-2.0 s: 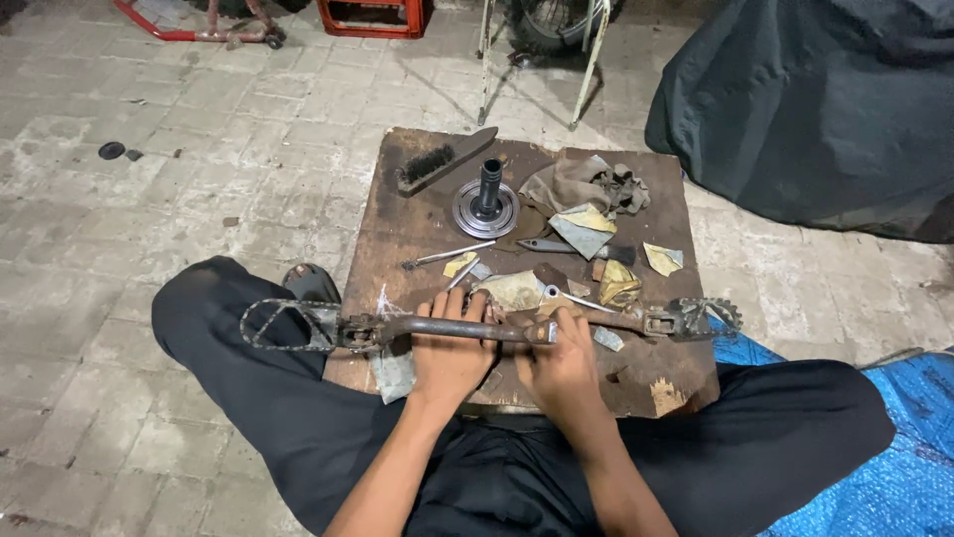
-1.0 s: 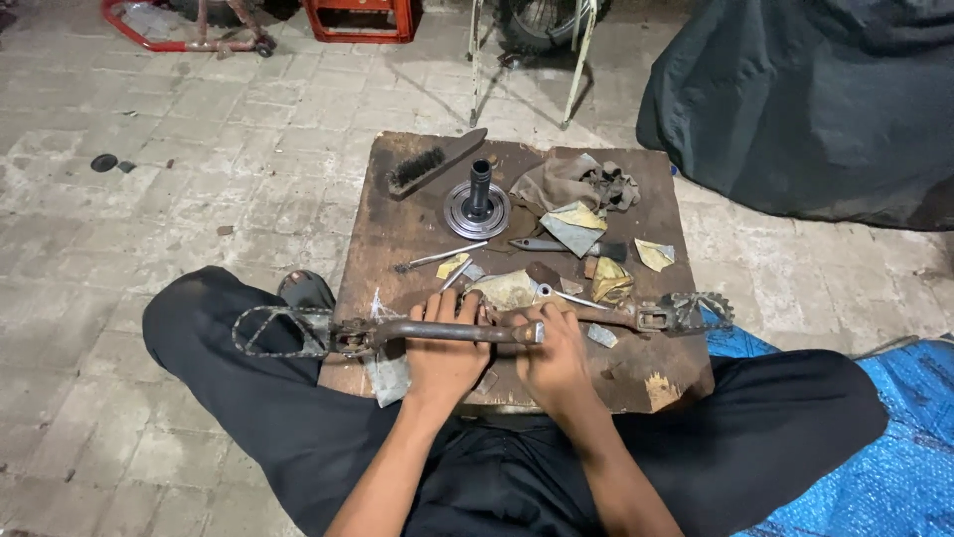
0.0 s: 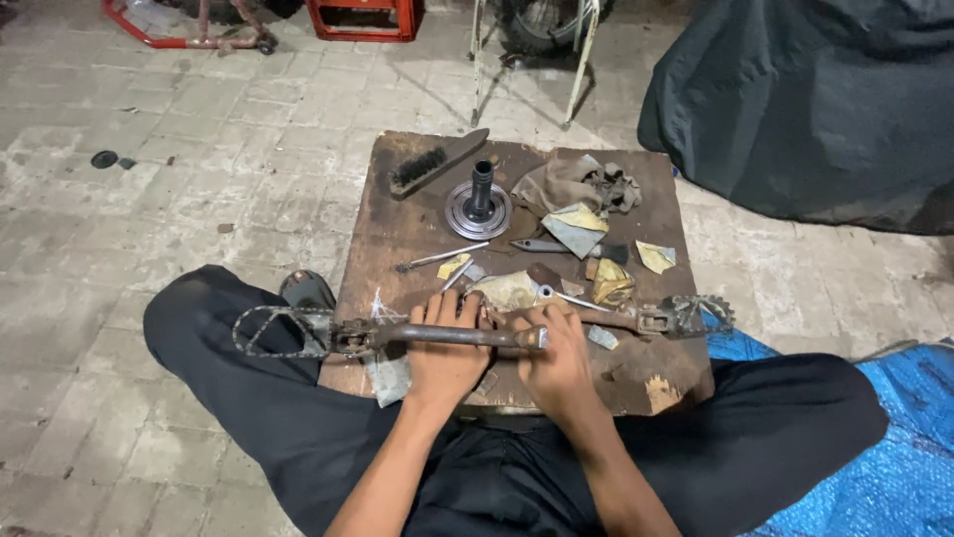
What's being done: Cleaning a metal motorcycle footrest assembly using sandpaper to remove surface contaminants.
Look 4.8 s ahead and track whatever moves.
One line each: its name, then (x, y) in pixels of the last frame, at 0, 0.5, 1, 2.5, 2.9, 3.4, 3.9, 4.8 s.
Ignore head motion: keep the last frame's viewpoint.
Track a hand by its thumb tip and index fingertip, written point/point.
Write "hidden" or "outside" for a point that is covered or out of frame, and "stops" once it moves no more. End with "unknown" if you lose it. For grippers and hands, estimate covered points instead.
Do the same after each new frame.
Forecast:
left hand: (485, 307)/(477, 303) (487, 305)/(476, 304) (490, 306)/(478, 304) (486, 306)/(477, 304) (486, 306)/(477, 303) (485, 307)/(475, 305) (484, 308)/(476, 304) (481, 330)/(475, 300)
right hand: (523, 351)/(516, 345) (524, 340)/(521, 336) (524, 339)/(521, 337) (511, 338)/(509, 334) (509, 333)/(512, 337) (501, 326)/(502, 337) (508, 336)/(509, 343) (517, 332)/(524, 321)

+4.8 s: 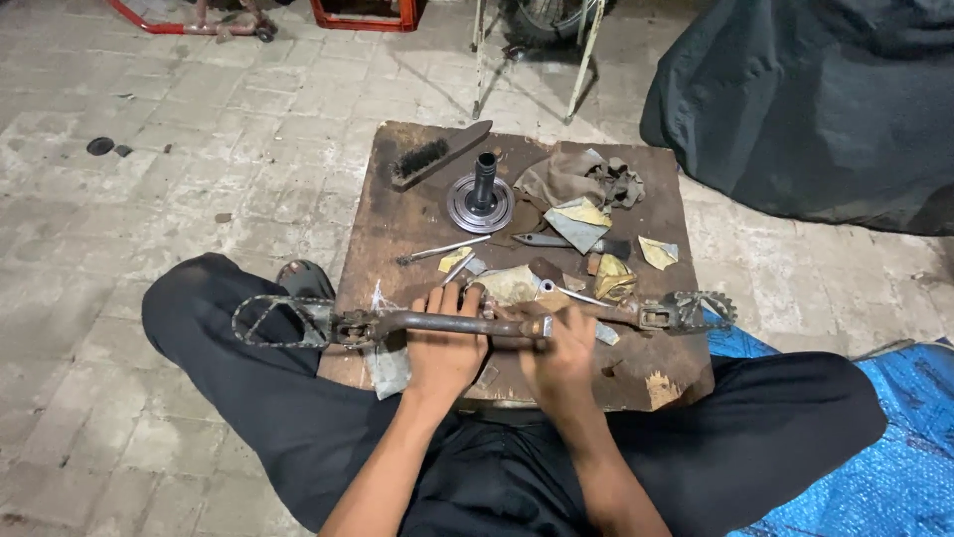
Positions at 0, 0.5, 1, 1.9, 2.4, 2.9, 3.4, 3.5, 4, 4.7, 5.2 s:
small worn piece of sandpaper: (534, 313) (530, 312) (527, 316) hidden hidden hidden hidden hidden hidden (470, 309) (486, 299)
left hand: (480, 327)/(474, 297) (481, 324)/(475, 294) (481, 323)/(473, 292) (436, 338)/(440, 311) (439, 346)/(433, 324) (427, 340)/(410, 333) (431, 344)/(414, 332) (433, 343)/(415, 331) (437, 345)/(417, 329) (437, 345)/(417, 323) (443, 345)/(427, 317)
right hand: (516, 329)/(523, 318) (507, 341)/(511, 331) (517, 338)/(503, 319) (486, 336)/(473, 307) (478, 343)/(467, 315) (463, 331)/(453, 314) (479, 341)/(463, 321) (494, 342)/(480, 321) (483, 345)/(468, 321) (474, 326)/(469, 324) (479, 297)/(471, 288)

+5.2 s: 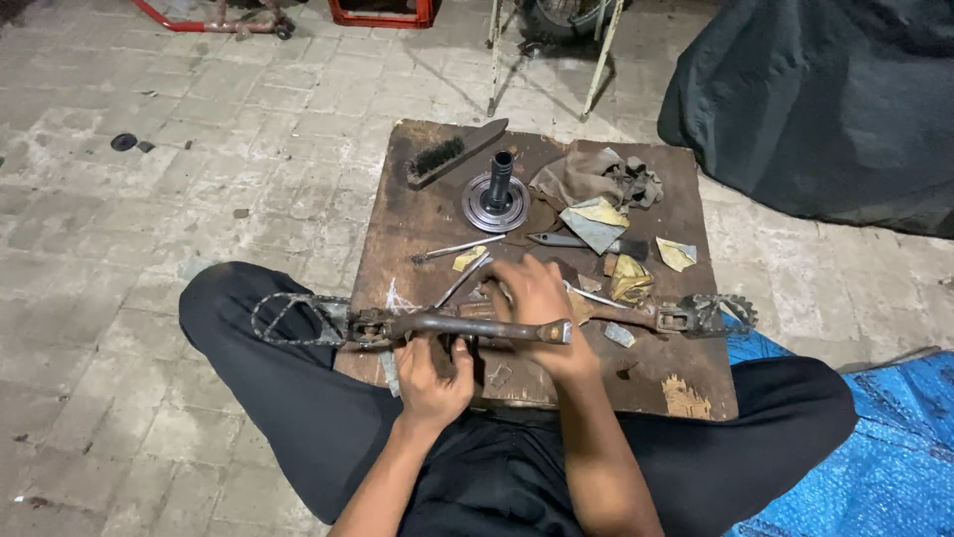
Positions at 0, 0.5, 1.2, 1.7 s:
right hand: (493, 295)/(485, 285) (498, 307)/(491, 307) (474, 317)/(466, 321) (476, 330)/(476, 316)

